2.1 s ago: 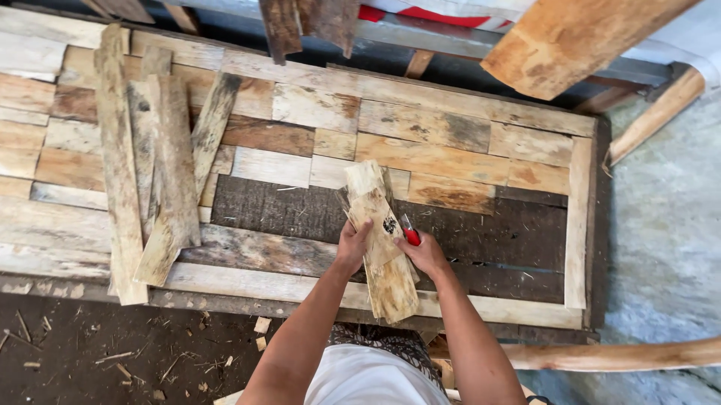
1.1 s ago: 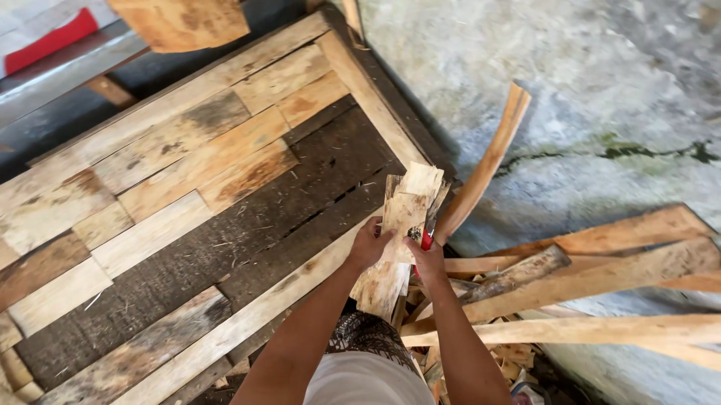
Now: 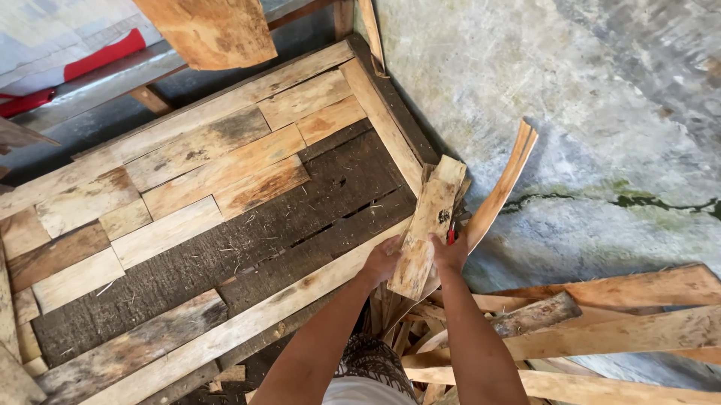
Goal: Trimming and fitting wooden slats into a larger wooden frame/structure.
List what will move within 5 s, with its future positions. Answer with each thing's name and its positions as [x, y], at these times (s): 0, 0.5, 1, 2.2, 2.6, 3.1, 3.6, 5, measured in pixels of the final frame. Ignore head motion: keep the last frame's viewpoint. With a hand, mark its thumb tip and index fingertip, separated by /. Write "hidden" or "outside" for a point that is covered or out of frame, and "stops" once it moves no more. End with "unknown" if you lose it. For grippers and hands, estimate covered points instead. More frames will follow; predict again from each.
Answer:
red utility knife: [452, 235] [409, 237] [300, 247] [46, 320] [51, 318] [37, 321] [43, 315] [56, 309]
slat with black stains: hidden hidden hidden hidden hidden hidden outside [13, 312]
left hand: [402, 252]/[398, 239] [356, 247]/[355, 242] [256, 268]/[257, 263] outside outside outside outside outside
right hand: [430, 234]/[451, 235] [400, 234]/[403, 231] [291, 255]/[293, 250] [37, 335]/[43, 324] [42, 330]/[48, 321] [23, 333]/[31, 322] [32, 331]/[39, 325] [45, 323]/[55, 315]

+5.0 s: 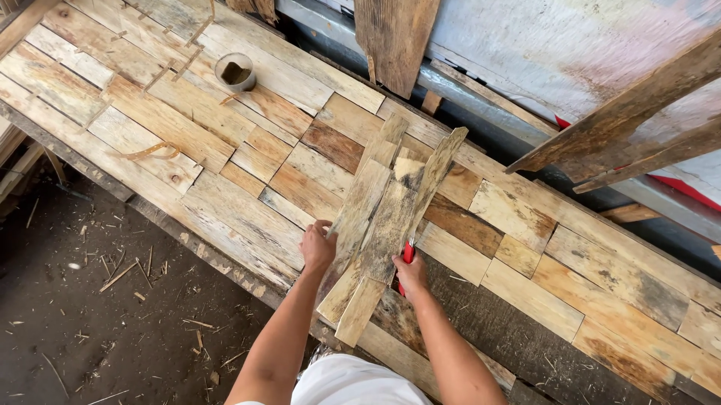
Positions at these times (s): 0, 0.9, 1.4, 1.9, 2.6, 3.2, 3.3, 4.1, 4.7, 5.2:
red utility knife: [407, 255] [404, 257] [403, 258] [409, 259] [405, 264] [407, 261] [404, 261] [406, 260] [396, 268] [405, 275]
slat with black stains: [388, 225] hidden hidden [365, 240] [366, 245] [362, 233] [359, 235] hidden hidden [388, 251]
smooth light tan slat: hidden hidden hidden hidden hidden hidden hidden [388, 191] [389, 186] [396, 244]
pale slat with a brown-stained end: hidden [378, 249] [378, 247] [389, 245] [386, 235] [379, 249] [379, 250] [388, 252] [374, 244] [363, 242]
left hand: [334, 234]/[328, 224] [381, 258]/[369, 240] [379, 267]/[359, 224] [360, 235]/[359, 235] [357, 236]/[359, 239] [349, 240]/[345, 237] [344, 239]/[340, 235] [364, 224]/[362, 220] [357, 214]/[355, 207] [369, 243]/[372, 242]
right hand: [393, 255]/[399, 255] [393, 251]/[393, 253] [391, 259]/[394, 253] [397, 256]/[402, 250] [393, 263]/[397, 254] [393, 259]/[397, 256] [390, 259]/[396, 255] [396, 254]/[395, 252] [386, 263]/[384, 256] [389, 271]/[391, 266]

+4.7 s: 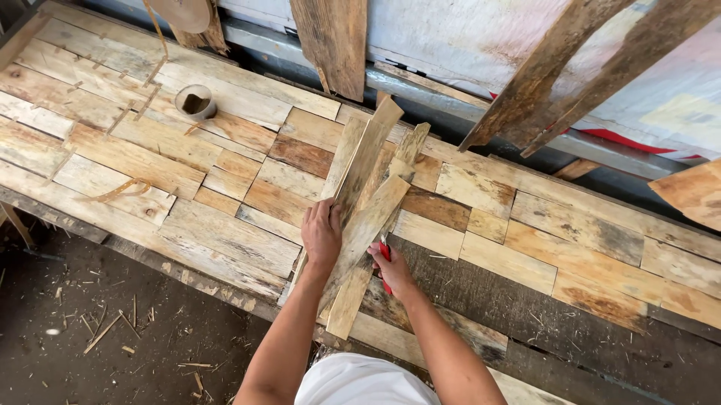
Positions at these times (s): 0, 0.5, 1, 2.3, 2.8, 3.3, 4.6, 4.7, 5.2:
red utility knife: [384, 254] [394, 258] [448, 288] [615, 381] [612, 382] [618, 389] [680, 384] stops
slat with black stains: hidden [373, 241] [421, 273] [615, 352] [605, 353] [604, 355] [657, 340] [658, 339] [652, 338]
smooth light tan slat: [358, 174] [379, 229] [424, 252] [485, 292] stops
pale slat with a brown-stained end: [360, 239] [353, 241] [345, 243] stops
left hand: [336, 206]/[333, 201] [354, 234]/[357, 234] [409, 266]/[409, 264] [537, 337]/[531, 336] [526, 329]/[520, 326] [529, 331]/[528, 319] [588, 317]/[588, 304] stops
right hand: [374, 251]/[371, 246] [378, 257]/[379, 254] [430, 283]/[437, 279] [609, 366]/[605, 364] [606, 367]/[603, 365] [610, 373]/[609, 372] [675, 367]/[670, 366] [677, 366]/[671, 365] [672, 366]/[664, 366]

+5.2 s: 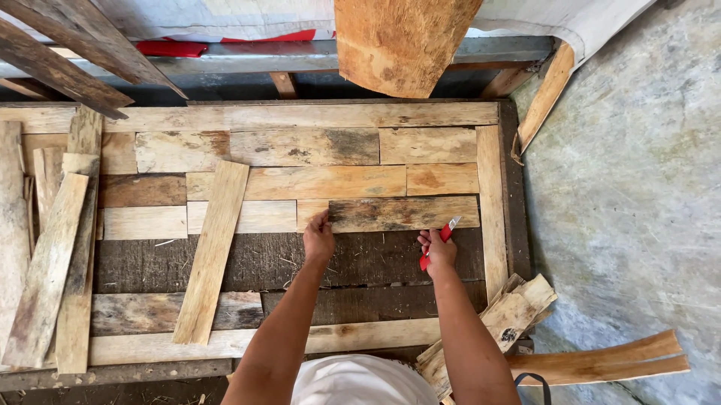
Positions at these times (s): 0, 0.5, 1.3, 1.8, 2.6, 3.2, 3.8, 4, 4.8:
red utility knife: [440, 241] [440, 240] [442, 240] [448, 240] [450, 243] [452, 242] stops
left hand: [326, 225]/[328, 211] [329, 224]/[325, 210] [327, 227]/[332, 208] [336, 233]/[342, 222] [326, 215]/[327, 213] [333, 214]/[329, 202] [336, 220]/[325, 201] [334, 224]/[336, 215] [327, 226]/[340, 217]
right hand: [433, 227]/[430, 229] [434, 226]/[431, 228] [436, 228]/[433, 228] [453, 226]/[445, 229] [443, 229]/[444, 227] [443, 228]/[451, 225] [444, 230]/[451, 226] [448, 230]/[451, 228] [465, 222]/[460, 224]

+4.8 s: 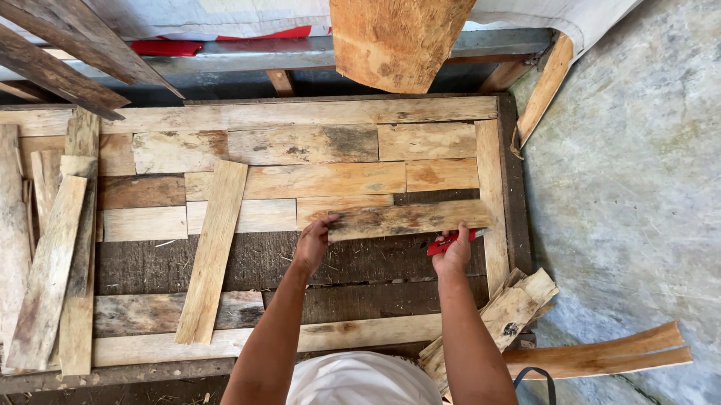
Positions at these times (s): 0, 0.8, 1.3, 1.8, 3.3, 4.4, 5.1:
red utility knife: [455, 240] [462, 236] [461, 235] [461, 235] [426, 225] [396, 212] [394, 212]
slat with black stains: [408, 219] [406, 212] [406, 210] [406, 211] [402, 210] stops
left hand: [326, 227]/[339, 218] [335, 219]/[330, 206] [335, 220]/[329, 204] [334, 222]/[329, 205] [361, 235]/[387, 206] [368, 230]/[386, 202] [370, 229]/[385, 203]
right hand: [465, 222]/[460, 223] [450, 221]/[453, 224] [451, 221]/[452, 225] [452, 221]/[452, 224] [421, 221]/[426, 215] [395, 222]/[401, 199] [390, 223]/[402, 198]

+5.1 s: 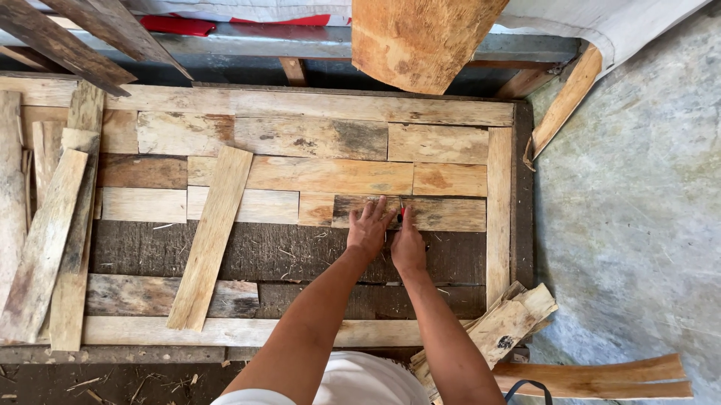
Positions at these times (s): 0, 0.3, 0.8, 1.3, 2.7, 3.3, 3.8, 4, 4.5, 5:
red utility knife: [403, 218] [402, 220] [402, 225] [402, 242] [403, 221] [403, 237] [402, 250] [407, 252] [421, 229] [425, 239]
right hand: [398, 229]/[413, 205] [398, 231]/[411, 207] [398, 241]/[409, 214] [397, 258]/[410, 233] [399, 229]/[413, 204] [398, 246]/[409, 219] [399, 263]/[410, 236] [402, 265]/[414, 238] [416, 238]/[430, 215] [421, 247]/[434, 225]

